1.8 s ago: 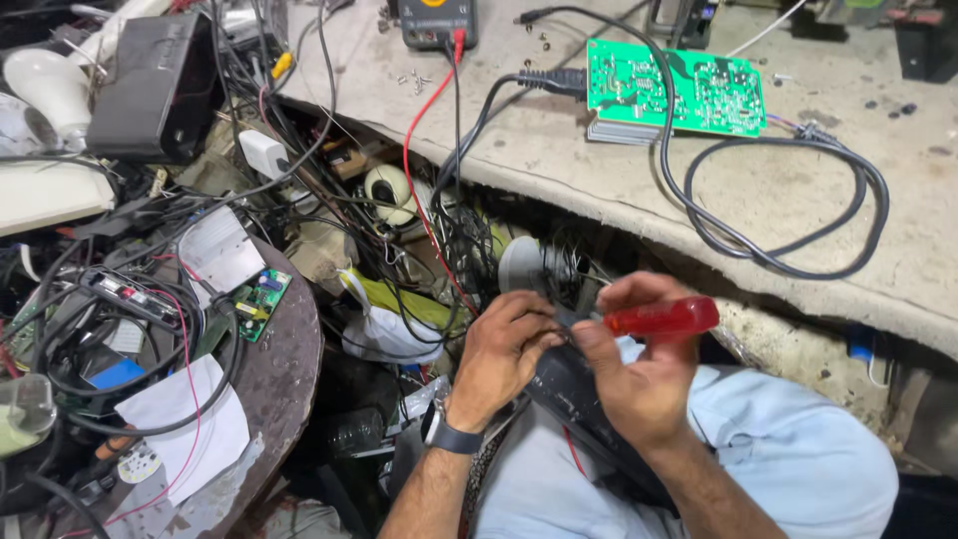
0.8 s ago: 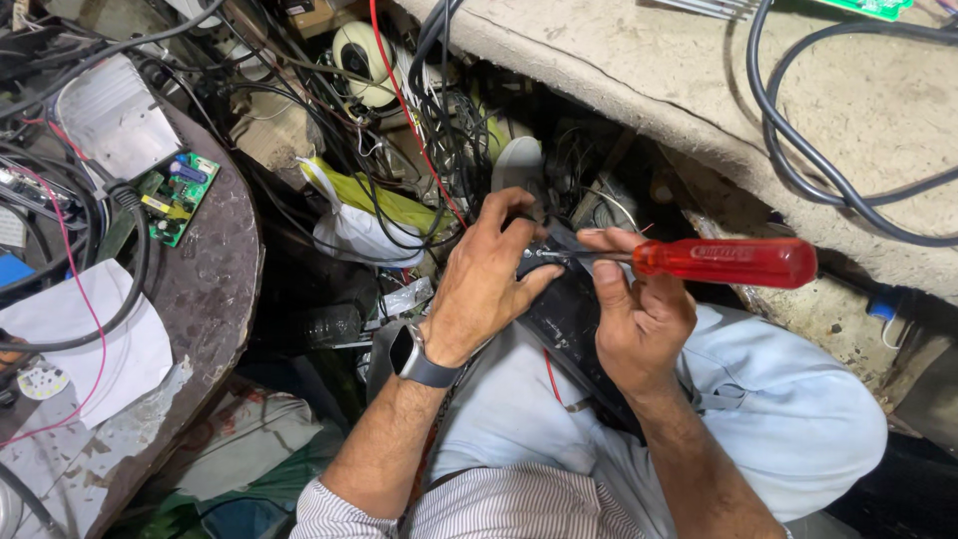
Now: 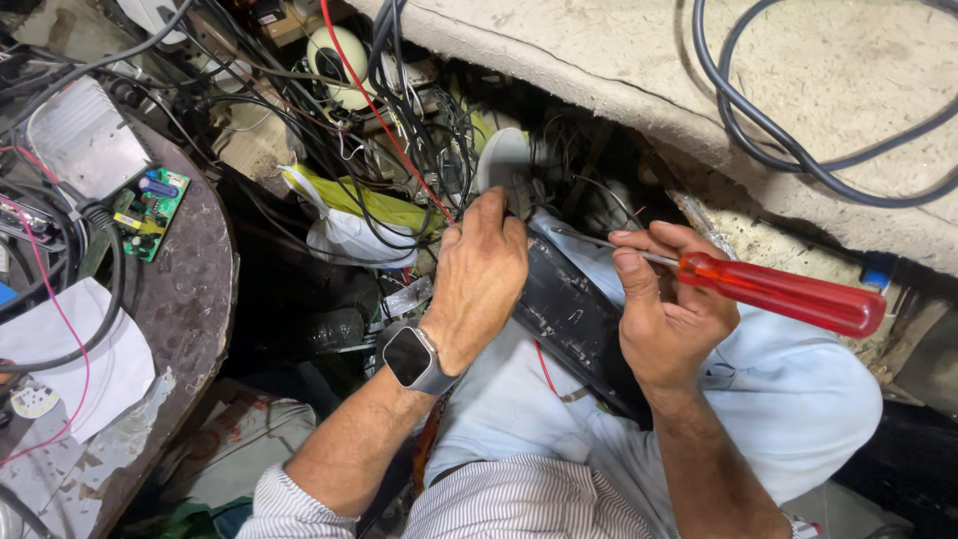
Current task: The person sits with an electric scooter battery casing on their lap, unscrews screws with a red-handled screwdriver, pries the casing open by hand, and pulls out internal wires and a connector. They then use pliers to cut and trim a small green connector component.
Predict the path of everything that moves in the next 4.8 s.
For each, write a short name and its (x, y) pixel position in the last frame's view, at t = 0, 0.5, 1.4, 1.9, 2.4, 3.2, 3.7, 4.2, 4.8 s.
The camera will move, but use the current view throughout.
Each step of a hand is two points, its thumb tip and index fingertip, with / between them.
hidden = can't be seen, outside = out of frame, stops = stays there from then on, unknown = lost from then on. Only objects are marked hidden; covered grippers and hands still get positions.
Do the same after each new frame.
black scooter battery casing: (575, 314) (574, 308) (568, 300) (554, 292) (554, 292) (538, 303) (524, 301) (518, 306) (525, 317)
red-handled screwdriver: (716, 275) (681, 282) (685, 278) (676, 280) (681, 274) (640, 258) (542, 247) (590, 255) (592, 186)
left hand: (515, 243)/(508, 226) (515, 227)/(507, 212) (513, 218)/(509, 207) unknown
right hand: (625, 248)/(659, 224) (610, 261)/(637, 237) (618, 257)/(645, 234) (621, 258)/(663, 231) (650, 255)/(803, 247) (614, 253)/(769, 287) (552, 289)/(650, 260) (741, 269)/(617, 202) (525, 210)/(558, 150)

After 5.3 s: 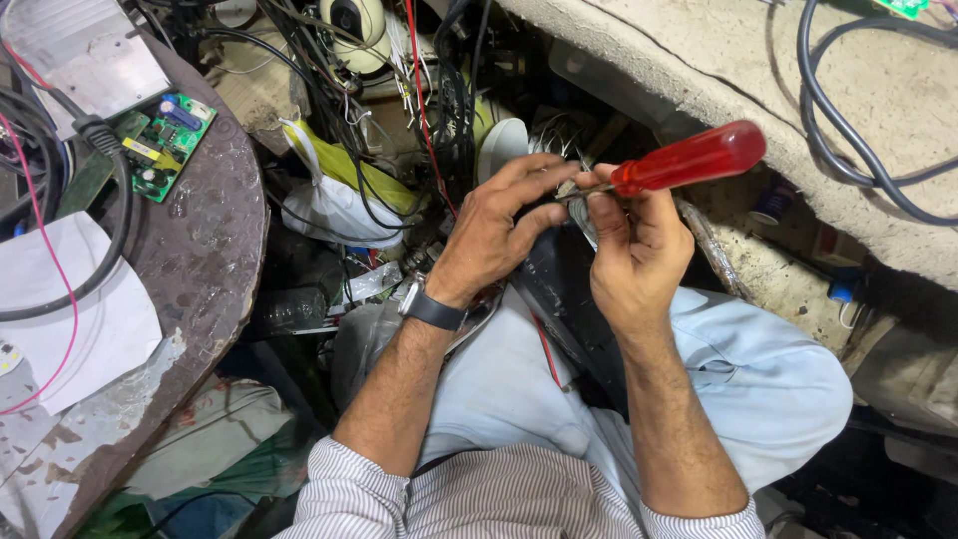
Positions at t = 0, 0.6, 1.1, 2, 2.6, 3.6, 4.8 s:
black scooter battery casing: (573, 307) (579, 300) (578, 291) (573, 313) (566, 314) (582, 303) (591, 322)
red-handled screwdriver: (651, 171) (690, 194) (734, 239) (557, 183) (563, 174) (614, 190) (602, 285)
left hand: (561, 218)/(558, 183) (559, 239)/(556, 164) (522, 206)/(537, 172) (483, 138)/(555, 169) (480, 137)/(553, 181) (520, 159)/(550, 193) (490, 238)/(515, 230)
right hand: (591, 197)/(601, 175) (611, 201)/(626, 176) (654, 250)/(672, 237) (507, 263)/(568, 201) (512, 254)/(566, 199) (564, 257)/(598, 220) (582, 337)/(595, 312)

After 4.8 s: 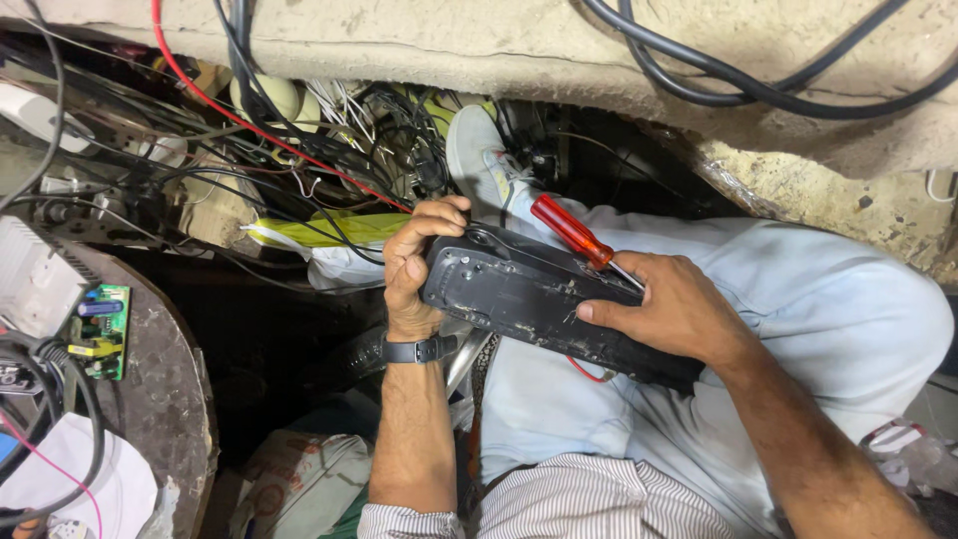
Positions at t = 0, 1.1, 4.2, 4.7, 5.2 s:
black scooter battery casing: (566, 307) (563, 301) (547, 287) (547, 296) (550, 295)
red-handled screwdriver: (590, 247) (543, 226) (510, 333) hidden hidden
left hand: (414, 268)/(459, 237) (392, 239)/(422, 212) (86, 18)/(126, 26) (454, 261)/(445, 204) (464, 248)/(451, 192)
right hand: (580, 315)/(597, 276) (550, 307)/(546, 251) (524, 347)/(553, 272) unknown

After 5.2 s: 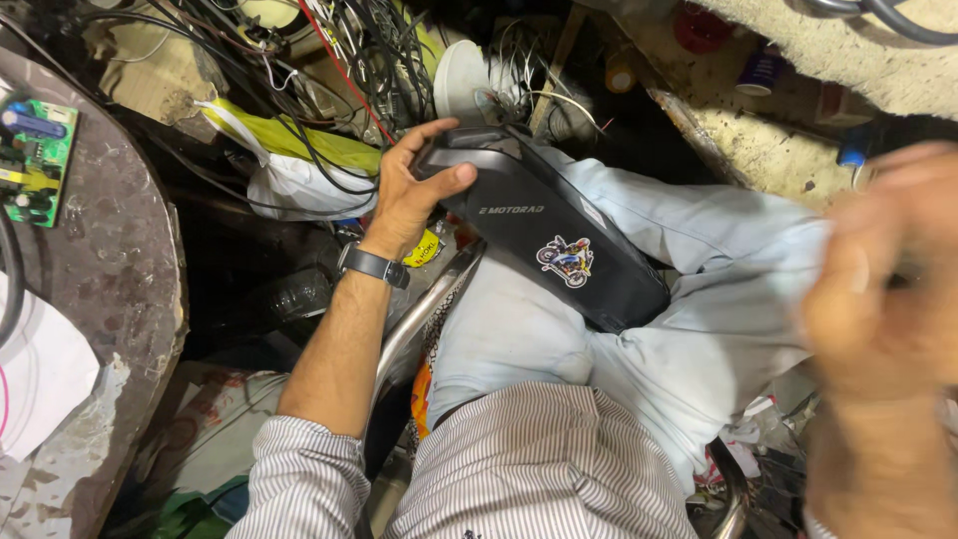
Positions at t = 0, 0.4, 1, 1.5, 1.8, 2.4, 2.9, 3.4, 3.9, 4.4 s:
black scooter battery casing: (546, 232) (560, 202) (575, 283) (574, 275) (577, 271) (583, 264) (573, 273) (569, 271) (572, 266) (550, 279)
red multimeter probe with lead: hidden (668, 441) (668, 441) (668, 441) (641, 433) (502, 381) stops
left hand: (476, 170)/(462, 116) (523, 137)/(455, 71) (482, 149)/(498, 116) (481, 145)/(501, 144) (484, 153)/(510, 149) (493, 154)/(506, 131) (477, 162)/(495, 148) (475, 168)/(501, 154) (475, 167)/(497, 151) (439, 196)/(463, 155)
right hand: (721, 257)/(905, 172) (562, 279)/(621, 157) (631, 336)/(577, 234) (680, 433)/(723, 420) (647, 471)/(671, 453) (575, 432)/(607, 404) (603, 441)/(735, 359) (617, 455)/(732, 382) (617, 442)/(714, 381) (628, 429)/(716, 380)

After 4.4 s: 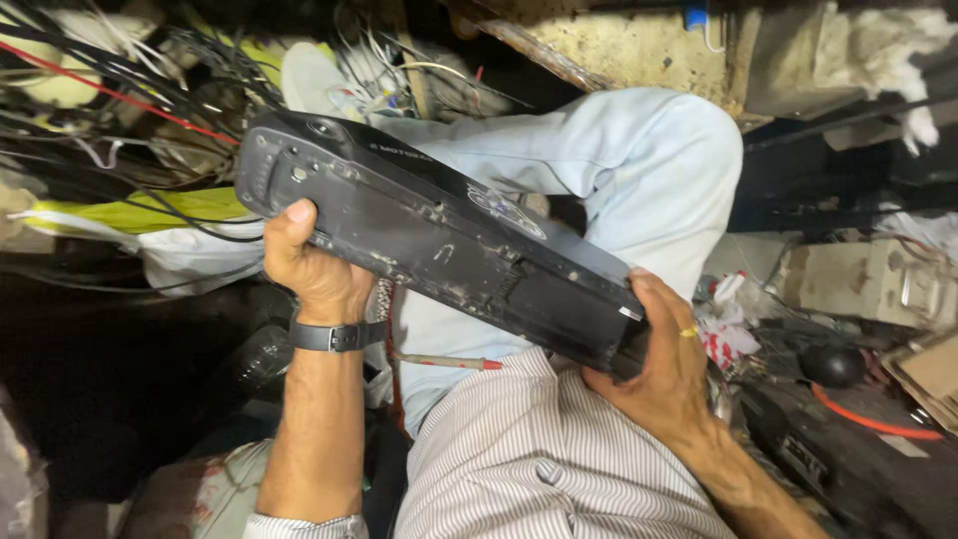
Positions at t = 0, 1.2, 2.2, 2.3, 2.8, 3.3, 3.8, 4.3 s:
black scooter battery casing: (449, 247) (736, 240) (721, 246) (717, 246) (744, 274) (779, 288) (786, 306) (778, 292)
left hand: (298, 207)/(311, 157) outside (833, 259)/(862, 30) (839, 275)/(876, 25) (841, 326)/(908, 82) (870, 348)/(921, 108) (853, 407)/(863, 119) (829, 372)/(868, 117)
right hand: (589, 359)/(641, 281) (846, 217)/outside (882, 173)/(876, 39) (867, 185)/(888, 49) (901, 271)/(895, 72) (931, 296)/(945, 106) (884, 358)/(941, 146) (885, 332)/(943, 123)

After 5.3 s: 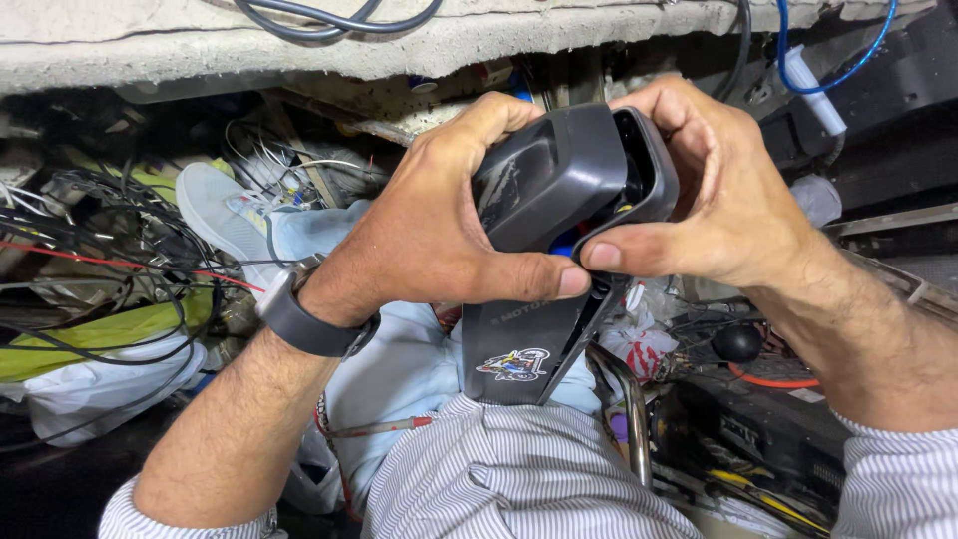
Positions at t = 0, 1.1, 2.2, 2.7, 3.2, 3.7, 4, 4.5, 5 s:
black scooter battery casing: (551, 258) (554, 283) (595, 290) (470, 276) (375, 295) (364, 331) (367, 321) (371, 307) (371, 292)
left hand: (576, 289)/(550, 146) (579, 327)/(567, 153) (620, 344)/(602, 160) (426, 331)/(451, 138) (270, 355)/(306, 189) (209, 291)/(244, 238) (213, 366)/(247, 197) (239, 303)/(269, 200) (100, 288)/(284, 192)
right hand: (596, 251)/(601, 137) (610, 299)/(618, 160) (682, 325)/(679, 167) (587, 314)/(562, 165) (393, 397)/(414, 225) (328, 379)/(350, 238) (323, 409)/(341, 229) (323, 379)/(347, 217) (320, 386)/(359, 195)

